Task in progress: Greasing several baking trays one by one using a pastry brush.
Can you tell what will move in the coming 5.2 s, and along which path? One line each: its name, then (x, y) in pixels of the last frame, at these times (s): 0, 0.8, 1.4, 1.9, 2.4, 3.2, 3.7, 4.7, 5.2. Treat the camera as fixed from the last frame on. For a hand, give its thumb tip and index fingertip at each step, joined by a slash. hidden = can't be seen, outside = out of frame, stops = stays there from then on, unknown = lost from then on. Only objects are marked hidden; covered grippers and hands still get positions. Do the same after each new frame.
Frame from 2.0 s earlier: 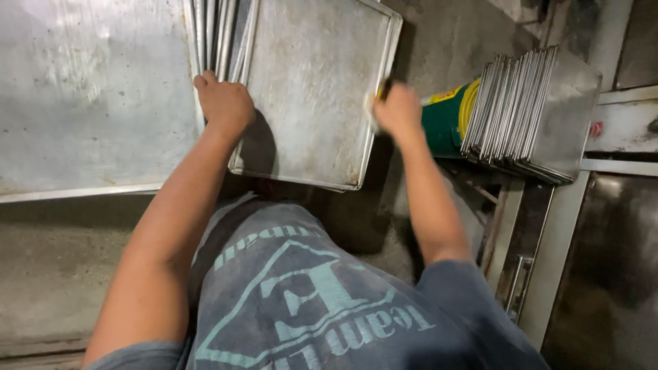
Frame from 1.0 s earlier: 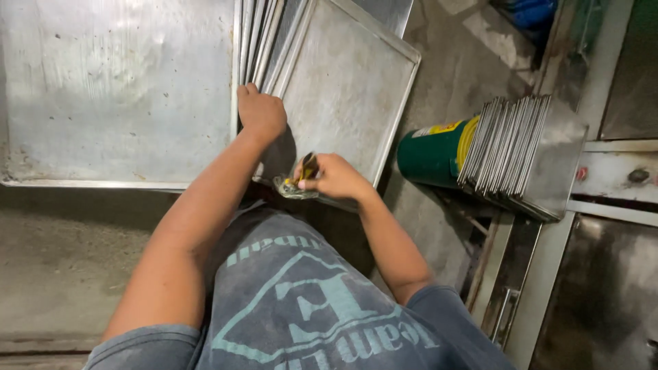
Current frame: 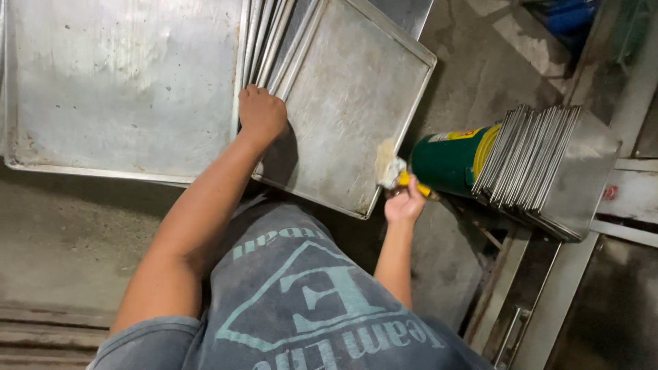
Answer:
yellow-handled pastry brush: (401, 177) (367, 158) (205, 137) (171, 145) (345, 167) (347, 167) (281, 159) outside (270, 64)
metal baking tray: (344, 105) (294, 77) (108, 36) (96, 34) outside stops
metal baking tray: hidden (313, 107) (313, 107) (313, 107) (313, 107) (314, 109) (309, 112) (302, 94) (299, 94)
left hand: (275, 110)/(270, 108) (218, 100)/(206, 102) outside outside (227, 126)/(224, 99) (216, 99)/(214, 91) (212, 104)/(208, 98) (199, 99)/(194, 94) (200, 94)/(195, 91)
right hand: (413, 176)/(412, 171) (380, 159)/(382, 156) (216, 134)/(223, 126) (184, 144)/(189, 136) (352, 168)/(359, 169) (354, 166)/(358, 164) (282, 165)/(286, 157) outside (269, 70)/(270, 61)

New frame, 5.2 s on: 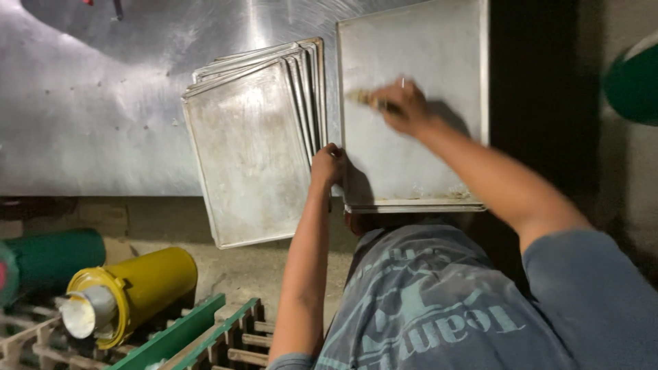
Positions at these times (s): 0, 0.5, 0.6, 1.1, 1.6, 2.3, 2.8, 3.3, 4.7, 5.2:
yellow-handled pastry brush: (374, 102) (403, 176) (407, 148) (400, 34) (392, 59) (416, 159) (437, 23) (442, 107) hidden (478, 185)
metal baking tray: (413, 108) (411, 108) (410, 108) (411, 105) (411, 106) (411, 109) (411, 111) (410, 107) (408, 110) (415, 123)
left hand: (342, 154)/(339, 153) (338, 155)/(335, 154) (338, 155)/(334, 154) (337, 156)/(335, 151) (339, 152)/(336, 151) (337, 155)/(335, 153) (337, 152)/(333, 152) (337, 153)/(333, 151) (344, 149)/(340, 149) (361, 149)/(359, 145)
right hand: (375, 107)/(372, 100) (402, 179)/(400, 168) (404, 152)/(403, 143) (399, 32)/(409, 24) (395, 66)/(395, 56) (418, 164)/(412, 155) (436, 25)/(443, 18) (445, 118)/(445, 108) unknown

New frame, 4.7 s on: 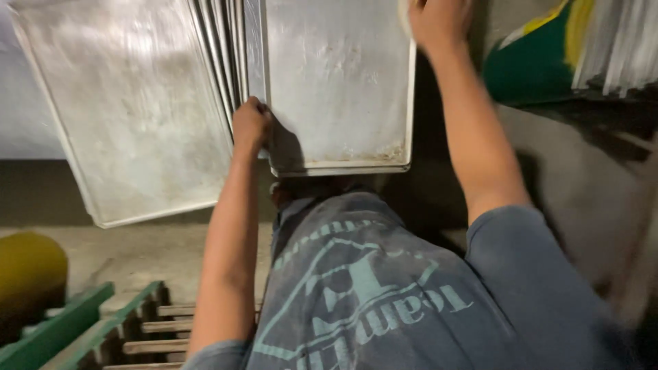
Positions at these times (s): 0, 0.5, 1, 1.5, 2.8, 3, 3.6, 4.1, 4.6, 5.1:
yellow-handled pastry brush: hidden (404, 151) (307, 165) (313, 116) outside (427, 31) (429, 110) (325, 156) (280, 174) (372, 152)
metal baking tray: (339, 67) (351, 79) (351, 84) (346, 74) (326, 68) (326, 68) (339, 73) (224, 117) (203, 116) (135, 125)
left hand: (266, 109)/(261, 109) (285, 111)/(283, 106) (281, 110)/(280, 106) (272, 115)/(270, 111) (249, 118)/(245, 118) (248, 116)/(245, 116) (266, 112)/(264, 125) (161, 185)/(168, 186) (143, 180)/(137, 182) (224, 181)/(222, 171)

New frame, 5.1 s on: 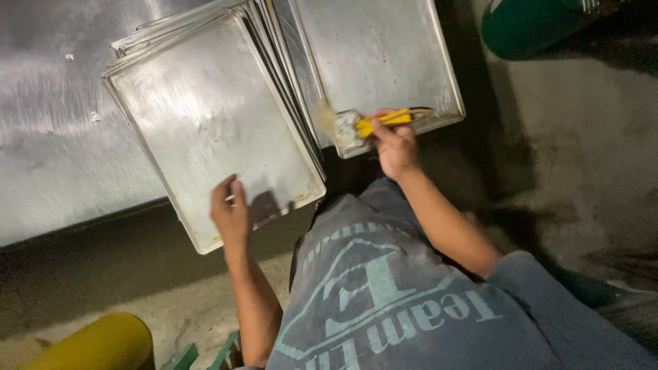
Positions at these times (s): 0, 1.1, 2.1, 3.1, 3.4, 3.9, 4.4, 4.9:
yellow-handled pastry brush: (365, 125) (328, 151) hidden (294, 49) (310, 87) (340, 154) (320, 37) (316, 110)
metal baking tray: (375, 57) (327, 86) (332, 91) (331, 98) (328, 98) (330, 96) (327, 98) (326, 92)
left hand: (238, 183)/(234, 176) (275, 165)/(267, 168) (276, 167)/(268, 170) (275, 169)/(268, 172) (274, 169)/(267, 172) (276, 168)/(268, 173) (273, 166)/(266, 171) (272, 163)/(264, 167)
right hand: (377, 122)/(379, 114) (332, 154)/(329, 147) unknown

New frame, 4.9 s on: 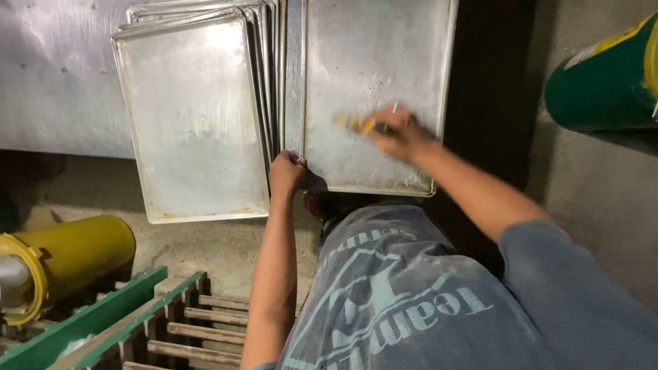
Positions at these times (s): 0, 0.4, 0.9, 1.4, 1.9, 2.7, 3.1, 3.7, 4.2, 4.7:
yellow-handled pastry brush: (364, 124) (362, 145) outside outside (426, 141) (350, 168) (363, 126) (338, 159) (368, 20) (366, 140)
right hand: (367, 134)/(366, 127) (360, 150)/(359, 142) outside outside (420, 145)/(433, 147) (347, 176)/(350, 166) (361, 132)/(361, 121) (335, 165)/(335, 155) (368, 16)/(379, 10) (367, 144)/(366, 134)

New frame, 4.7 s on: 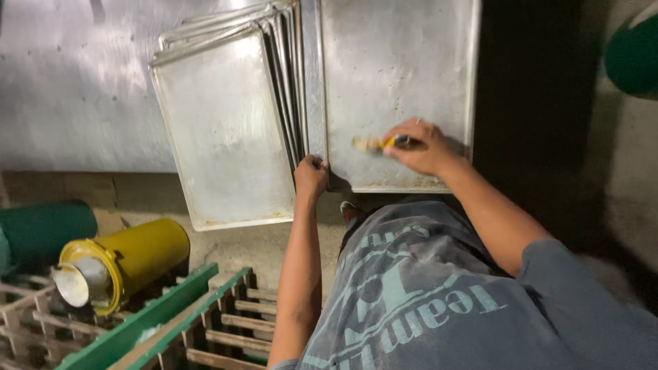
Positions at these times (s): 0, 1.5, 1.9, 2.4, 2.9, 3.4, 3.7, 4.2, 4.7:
yellow-handled pastry brush: (387, 143) (599, 100) (597, 109) (481, 150) (463, 139) (416, 136) (376, 163) (379, 98) (371, 142)
metal baking tray: (398, 90) (446, 86) (317, 119) (269, 132) (275, 131) (226, 161) stops
left hand: (325, 162)/(319, 164) (399, 140)/(404, 135) (291, 190)/(292, 178) (239, 186)/(243, 185) (239, 187)/(236, 180) (315, 168)/(310, 158) (320, 158)/(317, 155) (324, 162)/(318, 163) (320, 160)/(315, 161)
right hand: (388, 147)/(387, 137) (621, 96)/(628, 88) (625, 108)/(631, 99) (497, 148)/(504, 140) (476, 138)/(483, 133) (422, 134)/(427, 128) (380, 161)/(382, 153) (376, 99)/(378, 89) (372, 149)/(373, 142)

